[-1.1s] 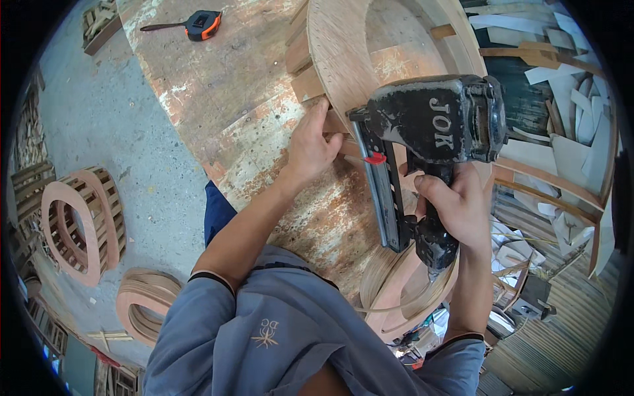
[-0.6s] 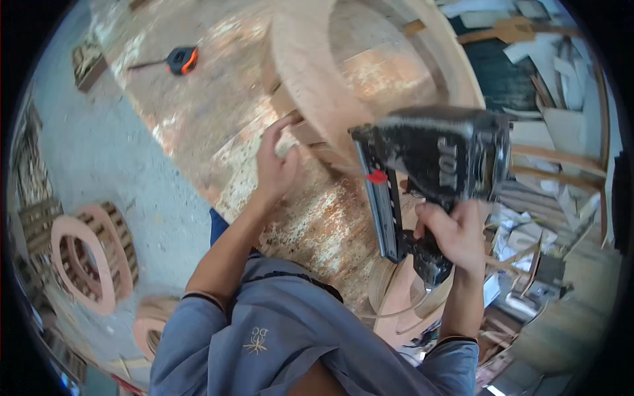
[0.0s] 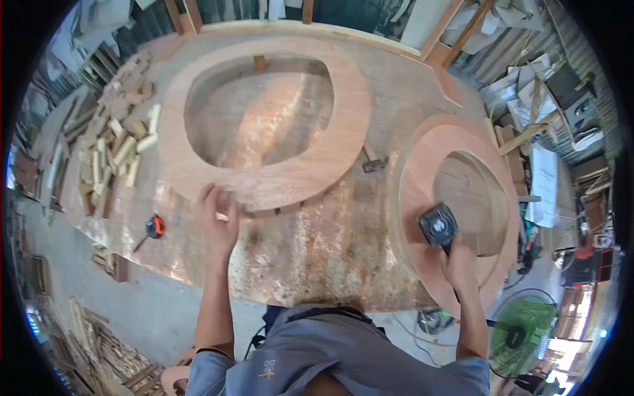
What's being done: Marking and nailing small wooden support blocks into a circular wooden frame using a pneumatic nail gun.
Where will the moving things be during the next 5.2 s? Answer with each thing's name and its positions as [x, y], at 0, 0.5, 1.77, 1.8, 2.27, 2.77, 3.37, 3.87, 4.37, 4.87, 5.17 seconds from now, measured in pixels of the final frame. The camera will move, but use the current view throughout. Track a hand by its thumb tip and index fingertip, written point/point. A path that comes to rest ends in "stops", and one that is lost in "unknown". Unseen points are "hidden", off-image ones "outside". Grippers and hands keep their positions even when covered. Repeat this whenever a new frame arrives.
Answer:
black pneumatic nail gun: [439, 228] [430, 245] [423, 252] [423, 252] [435, 241] [391, 268] [308, 279] [305, 275] [311, 268] [251, 197] [221, 193]
large oval plywood ring frame: [263, 119] [260, 118] [243, 125] [241, 125] [254, 118] [261, 124] stops
small pale wooden block: [134, 170] [134, 170] [134, 170] [134, 170] [134, 170] [127, 175] [141, 190] [245, 205] [244, 203] hidden hidden
left hand: [229, 203]/[213, 187] [245, 182]/[232, 166] [196, 196]/[209, 190] [197, 196]/[211, 191] [247, 188]/[261, 191] [141, 179]/[132, 177] [153, 199]/[152, 193] [250, 211]/[251, 202] [255, 200]/[257, 197] stops
right hand: [440, 250]/[450, 242] [419, 267]/[436, 242] [359, 183]/[373, 167] [373, 186]/[387, 170] [444, 262]/[460, 243] [393, 295]/[407, 280] [305, 301]/[312, 294] [307, 300]/[315, 289] [320, 291]/[329, 284] [296, 218]/[306, 209] [273, 204]/[284, 192]

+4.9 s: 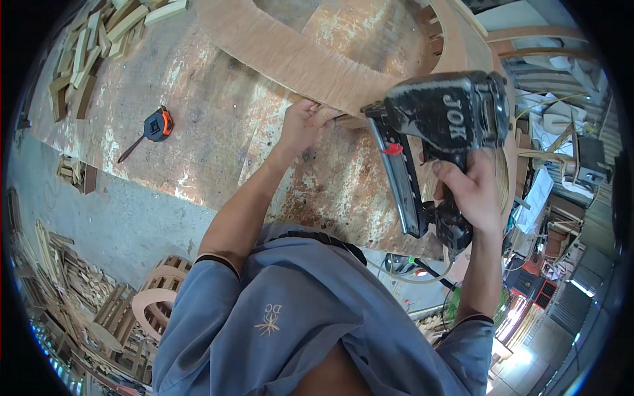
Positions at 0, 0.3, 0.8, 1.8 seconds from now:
black pneumatic nail gun: [438, 139] [416, 118] [406, 101] [317, 132]
left hand: [335, 110]/[335, 104] [335, 111]/[334, 104] [336, 115]/[336, 107] [183, 90]/[180, 83]
right hand: [435, 167]/[438, 160] [424, 144]/[428, 133] [415, 136]/[427, 134] [326, 164]/[328, 171]

